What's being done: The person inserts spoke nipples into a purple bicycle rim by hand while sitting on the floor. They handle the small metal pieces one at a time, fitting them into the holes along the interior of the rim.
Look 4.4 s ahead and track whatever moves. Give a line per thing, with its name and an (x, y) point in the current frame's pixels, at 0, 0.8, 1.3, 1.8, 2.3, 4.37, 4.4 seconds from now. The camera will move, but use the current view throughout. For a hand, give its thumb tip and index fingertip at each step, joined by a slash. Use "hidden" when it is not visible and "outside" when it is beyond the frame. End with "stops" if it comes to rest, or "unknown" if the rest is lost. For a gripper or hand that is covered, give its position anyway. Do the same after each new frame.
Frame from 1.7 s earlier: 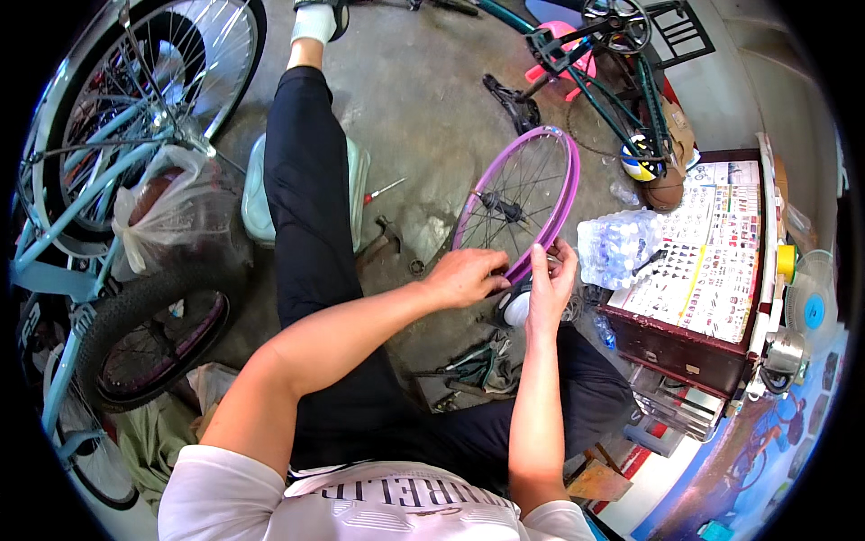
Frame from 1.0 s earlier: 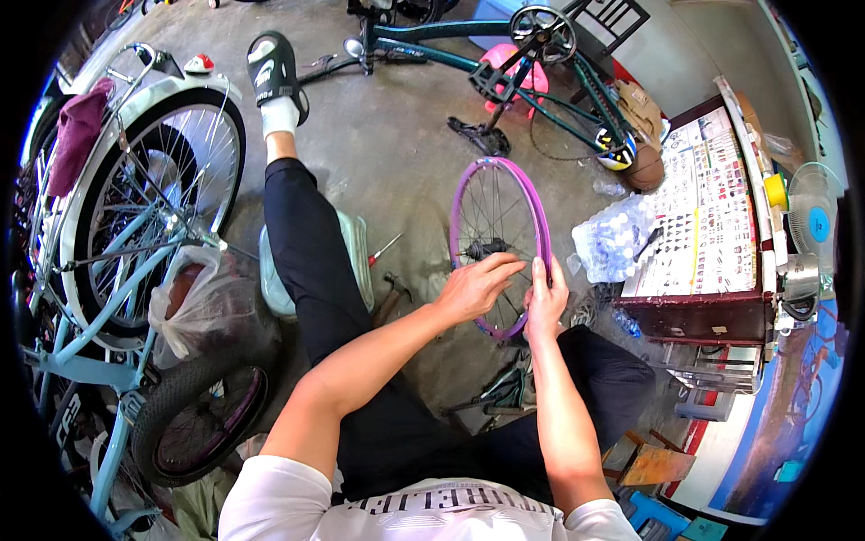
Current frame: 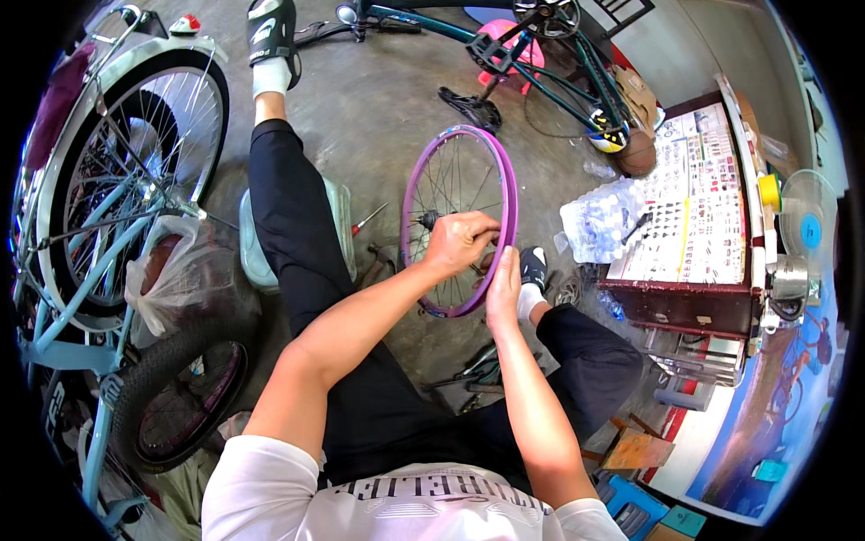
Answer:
purple spoked bicycle wheel rim: (459, 220) (453, 216) (447, 213) (440, 208) (440, 208) (453, 212) (453, 212)
left hand: (493, 233)/(498, 226) (478, 225)/(482, 214) (476, 223)/(479, 217) (468, 212)/(463, 208) (466, 209)/(459, 207) (483, 236)/(493, 217) (483, 232)/(493, 215)
right hand: (510, 250)/(492, 249) (471, 240)/(489, 229) (474, 240)/(494, 237) (463, 231)/(483, 228) (461, 229)/(481, 224) (490, 220)/(508, 213) (489, 220)/(507, 213)

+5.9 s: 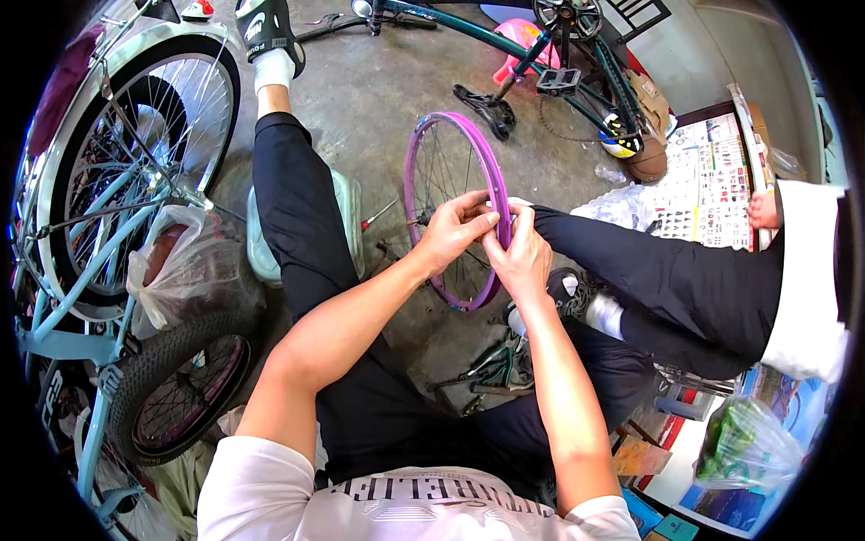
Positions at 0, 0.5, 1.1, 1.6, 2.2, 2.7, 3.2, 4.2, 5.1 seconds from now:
purple spoked bicycle wheel rim: (457, 212) (458, 212) (461, 216) (473, 236) (474, 251) (473, 254) (470, 252) (468, 257) (461, 258)
small metal spoke nipple: hidden hidden (543, 196) hidden hidden (529, 243) (526, 236) (519, 221) hidden
left hand: (495, 216)/(496, 196) (496, 222)/(498, 200) (497, 234)/(498, 207) (504, 281)/(507, 257) (499, 257)/(507, 249) (507, 261)/(507, 242) (492, 241)/(499, 228) (487, 255)/(490, 242) (455, 265)/(448, 242)
right hand: (486, 227)/(511, 206) (509, 198)/(513, 175) (550, 197)/(544, 199) (495, 232)/(514, 231) (515, 253)/(520, 241) (535, 243)/(535, 241) (515, 227)/(510, 226) (527, 222)/(527, 225) (464, 228)/(452, 217)

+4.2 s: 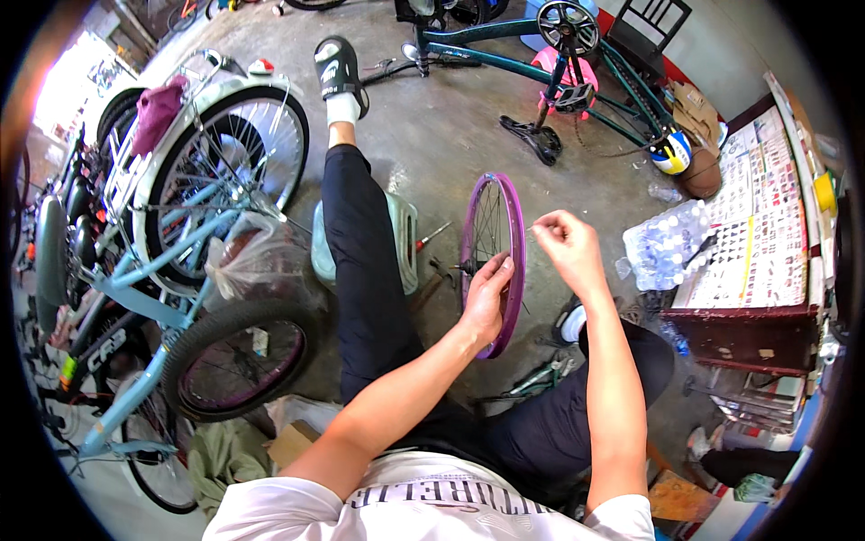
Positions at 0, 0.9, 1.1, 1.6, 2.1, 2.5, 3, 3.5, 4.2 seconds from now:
left hand: (508, 260)/(514, 250) (476, 268)/(474, 250) (460, 284)/(453, 265) (290, 419)/(282, 410) (322, 481)/(314, 480) (340, 484)/(333, 480) (325, 474)/(318, 468) (319, 479)/(315, 473) (304, 393)/(294, 388)
right hand: (538, 226)/(540, 229) (489, 237)/(480, 229) (487, 235)/(479, 230) (492, 236)/(485, 230) (497, 233)/(491, 230) (499, 238)/(495, 230) stops

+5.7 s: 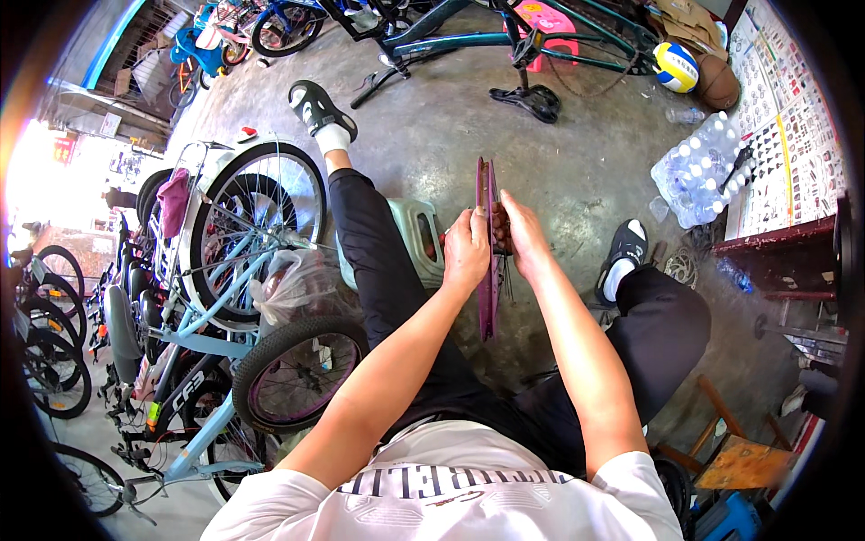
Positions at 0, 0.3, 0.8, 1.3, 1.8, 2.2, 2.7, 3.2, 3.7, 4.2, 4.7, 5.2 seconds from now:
purple spoked bicycle wheel rim: (487, 248) (486, 248) (486, 247) (491, 248) (486, 246) (485, 247) (483, 246) (487, 246) (485, 248) (471, 245) stops
left hand: (478, 208)/(481, 221) (474, 208)/(477, 216) (477, 209)/(486, 208) (487, 219)/(484, 196) (478, 203)/(470, 196) (492, 210)/(489, 197) (478, 200)/(474, 179) (484, 187)/(477, 188) (482, 180)/(460, 173) (454, 187)/(441, 186) (451, 184)/(437, 183) (459, 180)/(449, 184)
right hand: (505, 192)/(493, 210) (499, 188)/(486, 207) (505, 182)/(489, 201) (506, 182)/(493, 199) (497, 184)/(483, 205) (500, 187)/(484, 202) (494, 193)/(482, 201) (493, 185)/(483, 196) (487, 191)/(477, 202) (556, 258)/(555, 259) (557, 238)/(556, 235) (554, 210)/(558, 212)

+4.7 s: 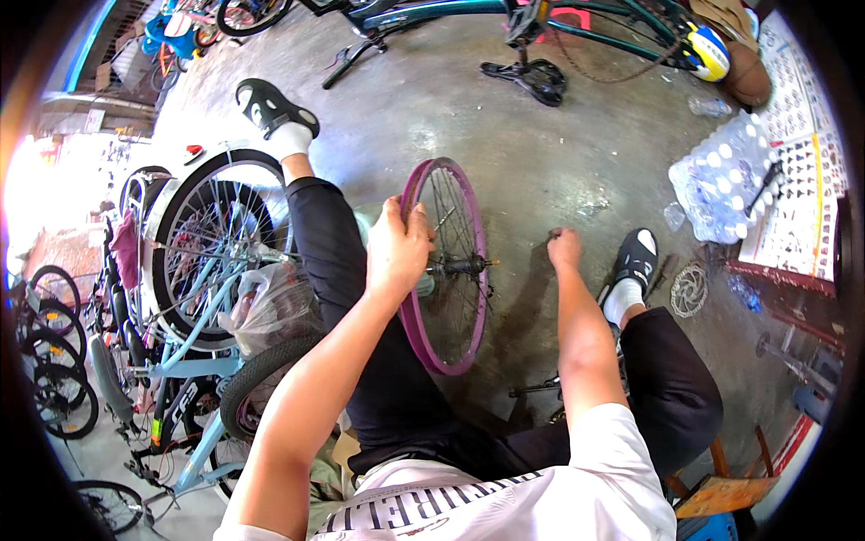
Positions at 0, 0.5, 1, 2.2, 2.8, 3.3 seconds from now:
purple spoked bicycle wheel rim: (445, 266) (448, 270) (476, 274) (484, 220) (476, 224) (467, 229)
left hand: (421, 207)/(407, 201) (433, 199)/(422, 200) (487, 228)/(492, 222) (455, 220)/(463, 211) (506, 243)/(502, 209) (480, 211)/(489, 199)
right hand: (555, 238)/(555, 233) (553, 215)/(558, 214) (523, 217)/(525, 208) (523, 236)/(530, 232) (510, 230)/(527, 226) (501, 244)/(518, 218)

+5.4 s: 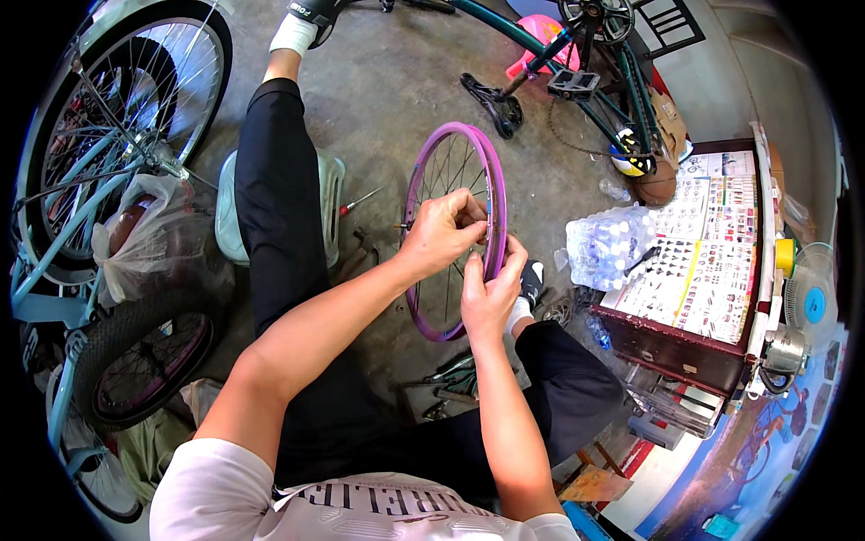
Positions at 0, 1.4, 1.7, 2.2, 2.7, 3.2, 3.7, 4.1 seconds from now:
left hand: (482, 224)/(483, 220) (486, 228)/(479, 226) (478, 228)/(482, 220) (478, 229)/(483, 217) (480, 227)/(486, 219) (478, 228)/(485, 219) (483, 247)/(496, 236) (473, 203)/(484, 184)
right hand: (474, 254)/(502, 234) (479, 260)/(517, 222) (496, 240)/(506, 220) (498, 231)/(507, 225) (506, 226)/(513, 221) (561, 213)/(551, 211) (489, 238)/(518, 230) (483, 241)/(513, 236)

